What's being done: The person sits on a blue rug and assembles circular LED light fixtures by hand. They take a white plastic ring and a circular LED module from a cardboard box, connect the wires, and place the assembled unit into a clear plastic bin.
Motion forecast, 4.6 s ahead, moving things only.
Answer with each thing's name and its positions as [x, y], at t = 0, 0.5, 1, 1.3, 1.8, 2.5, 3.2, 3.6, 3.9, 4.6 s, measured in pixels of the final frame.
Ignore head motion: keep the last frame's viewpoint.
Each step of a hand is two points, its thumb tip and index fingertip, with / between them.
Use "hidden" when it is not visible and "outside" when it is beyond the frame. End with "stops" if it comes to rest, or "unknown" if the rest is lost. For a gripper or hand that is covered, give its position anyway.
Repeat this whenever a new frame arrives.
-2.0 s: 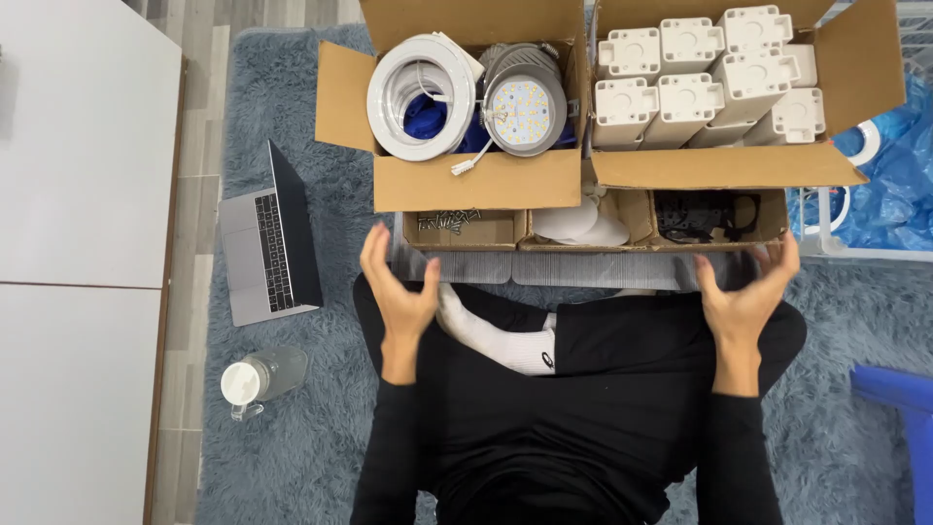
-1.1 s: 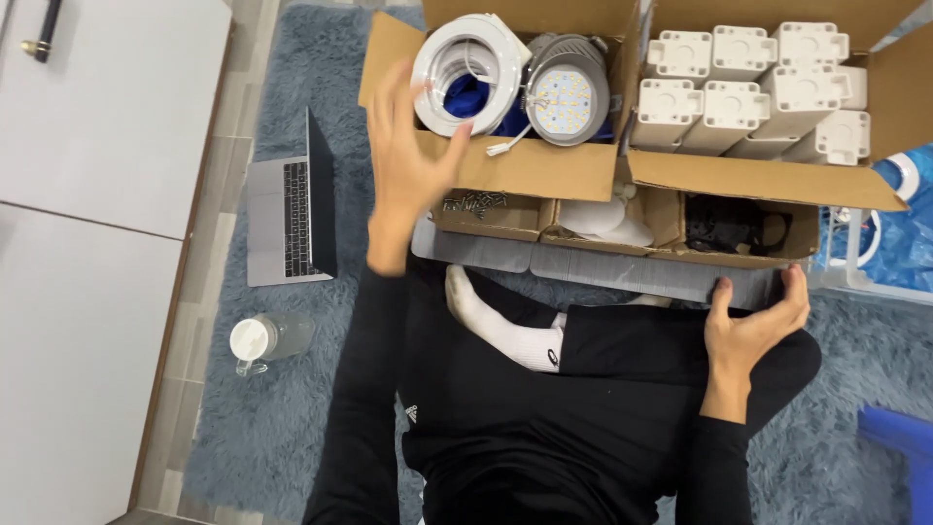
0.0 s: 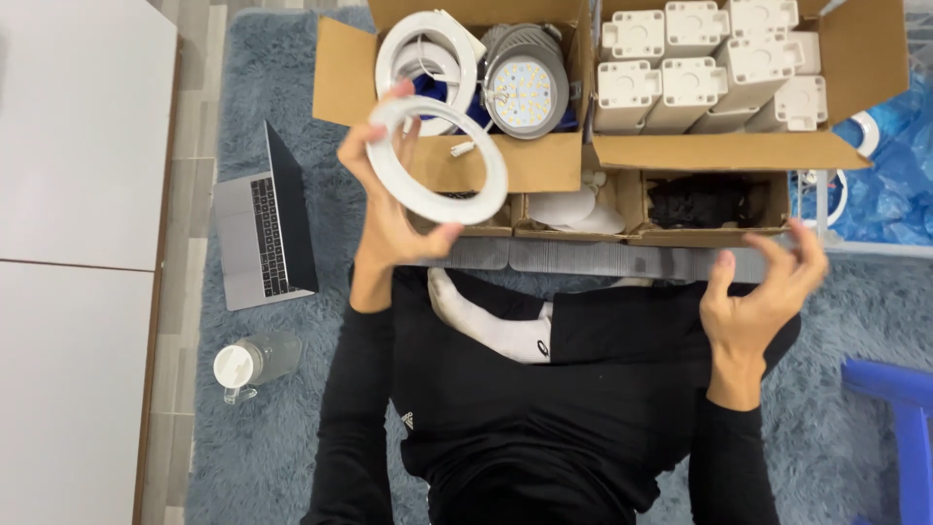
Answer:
white plastic ring: [436, 159] [502, 212] [502, 216] [497, 216] [500, 212] [535, 198] stops
frosted diffuser disc: [561, 204] [561, 204] [561, 204] [576, 205] [605, 208] [653, 211] [556, 248] [549, 225] [536, 197] [538, 194]
left hand: [460, 218]/[390, 138] [517, 275]/[450, 220] [533, 273]/[457, 243] [529, 272]/[455, 245] [532, 266]/[460, 242] [557, 251]/[500, 218] [572, 301]/[554, 248] [560, 269]/[543, 216] [544, 236]/[524, 189] [551, 228]/[523, 183]
right hand: [732, 249]/[747, 238] [708, 252]/[734, 240] [584, 262]/[597, 218] [550, 253]/[573, 235] [558, 254]/[568, 220] [681, 222]/[693, 226] [582, 269]/[595, 247] [601, 265]/[605, 241] [631, 267]/[605, 255] [643, 283]/[613, 281]

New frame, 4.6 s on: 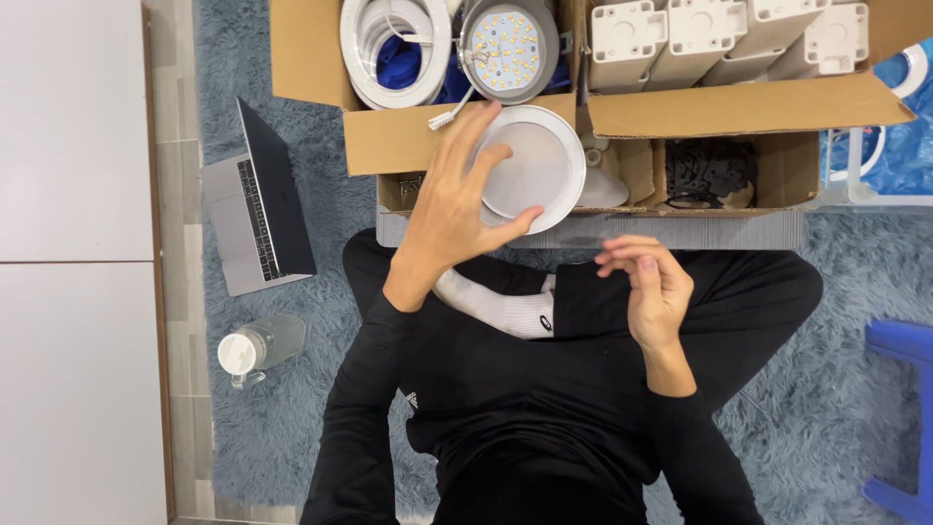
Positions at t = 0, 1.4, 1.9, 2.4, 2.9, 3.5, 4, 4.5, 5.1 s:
gray round LED module: [507, 50] [423, 34] [554, 297] [584, 242] [531, 173] stops
left hand: [544, 202]/[510, 154] [448, 80]/outside [534, 374]/[546, 272] [551, 289]/[559, 218] [513, 209]/[497, 139] [508, 196]/[499, 134] [507, 198]/[500, 136] [514, 208]/[512, 140] [537, 219]/[547, 148]
right hand: [648, 255]/[616, 253] [605, 266]/[605, 269] [685, 266]/[629, 236] [654, 234]/[642, 207] [588, 171]/[582, 143] [564, 174]/[570, 141] [561, 178]/[569, 145] [558, 180]/[568, 148] [568, 184]/[572, 151]

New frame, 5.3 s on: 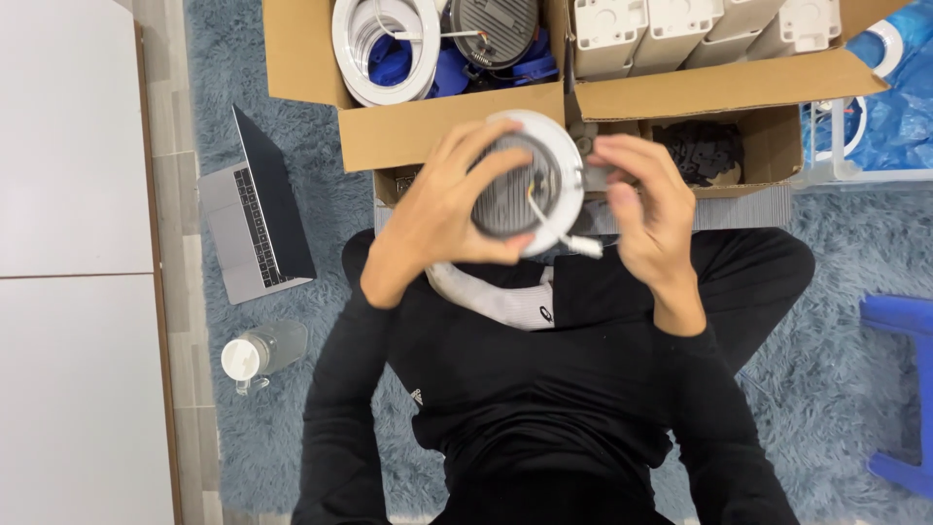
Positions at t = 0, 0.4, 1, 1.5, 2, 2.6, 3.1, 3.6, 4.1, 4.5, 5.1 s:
white plastic ring: [522, 182] [593, 252] [609, 256] [660, 279] [668, 329] [662, 325] [702, 330] [787, 302] outside [927, 63] [905, 73]
frosted diffuser disc: hidden hidden hidden hidden hidden hidden [709, 330] [791, 304] outside [928, 60] [906, 73]
gray round LED module: [513, 187] [560, 256] [584, 263] [600, 285] [612, 321] [609, 315] [631, 310] [701, 301] hidden hidden hidden
clear plastic bin with blue liner: [875, 108] [875, 108] [875, 108] [875, 108] outside [919, 158] [896, 164] stops
left hand: [531, 238]/[526, 156] [586, 317]/[559, 208] [600, 324]/[587, 217] [616, 336]/[602, 235] [625, 363]/[629, 282] [625, 357]/[620, 281] [633, 348]/[646, 279] [676, 332]/[693, 286] [619, 324]/[621, 276] [622, 320]/[619, 272] [631, 326]/[626, 276]
right hand: [617, 181]/[599, 153] [565, 356]/[616, 185] [616, 363]/[614, 188] [646, 370]/[628, 215] [795, 168]/[846, 140] [826, 249]/[795, 243] [805, 321]/[741, 283] [770, 309]/[771, 278] outside [899, 114]/[911, 115] [924, 126]/outside

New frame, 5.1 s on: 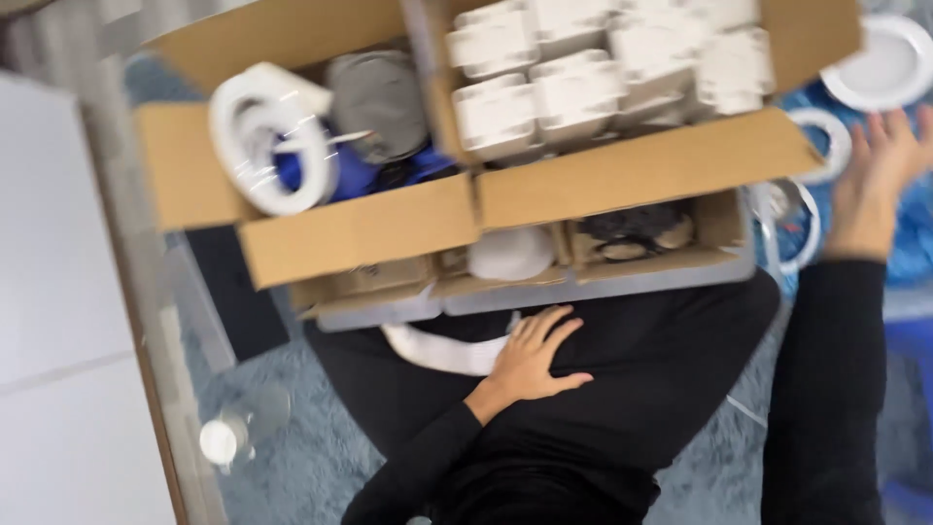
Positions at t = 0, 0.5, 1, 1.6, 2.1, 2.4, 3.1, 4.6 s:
white plastic ring: [270, 141] [270, 141] [270, 141] [256, 135] [270, 240] [374, 265] [396, 255] [375, 303]
frosted diffuser disc: [510, 254] [510, 254] [510, 254] [510, 254] [510, 254] [516, 250] [534, 241] [412, 241]
left hand: [588, 377]/[579, 320] [568, 387]/[571, 336] [303, 255]/[288, 226] [322, 120]/[207, 61] [354, 267]/[179, 194] [438, 303]/[300, 218] [454, 297]/[365, 251] [445, 285]/[385, 220]
right hand: [895, 109]/[927, 105] [746, 253]/[754, 234] [728, 245]/[755, 221] [738, 256]/[757, 234] [495, 321]/[493, 267] [455, 295]/[479, 251] [574, 250]/[560, 267] [552, 333]/[525, 325]

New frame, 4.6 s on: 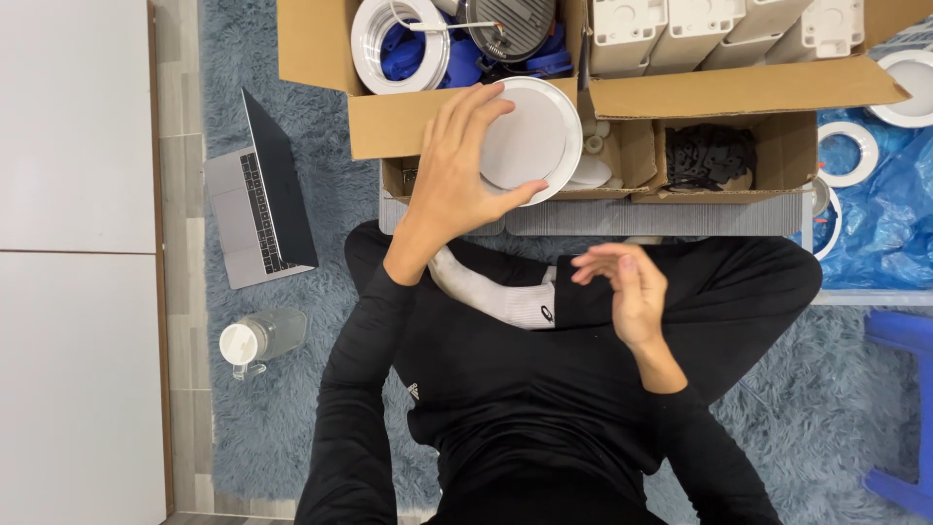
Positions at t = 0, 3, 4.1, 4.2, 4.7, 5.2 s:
gray round LED module: [509, 19] [347, 333] [536, 197] [532, 182] [523, 160] [523, 156]
left hand: [544, 185]/[511, 109] [427, 383]/[307, 172] [504, 206]/[487, 147] [500, 187]/[485, 134] [500, 164]/[499, 115] [503, 158]/[504, 115]
right hand: [624, 256]/[594, 251] [592, 272]/[573, 277] [598, 198]/[598, 153] [594, 184]/[590, 142] [573, 163]/[573, 125] [571, 162]/[574, 122]

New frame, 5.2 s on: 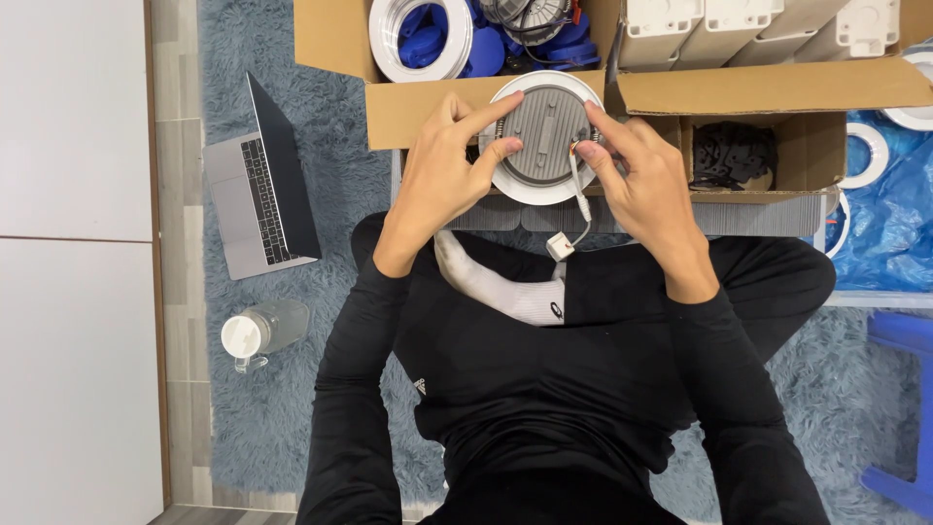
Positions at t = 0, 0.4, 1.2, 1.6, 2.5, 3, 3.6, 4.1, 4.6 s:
white plastic ring: [542, 137] [543, 136] [544, 132] [564, 176] [632, 264] [622, 271] [618, 271] [737, 308] outside
gray round LED module: [544, 136] [544, 135] [550, 132] [549, 182] [601, 263] [596, 276] [595, 277] [716, 307] outside
left hand: [518, 140]/[519, 96] [516, 142]/[518, 97] [555, 181]/[584, 100] [567, 238]/[581, 141] [613, 332]/[612, 215] [607, 336]/[598, 227] [608, 328]/[595, 239] [679, 346]/[697, 252] [631, 323]/[639, 290]
right hand: [585, 146]/[590, 105] [582, 149]/[589, 110] [582, 142]/[589, 105] [663, 209]/[659, 138] [615, 354]/[656, 191] [615, 352]/[644, 204] [632, 324]/[619, 202] [822, 331]/[723, 232] outside

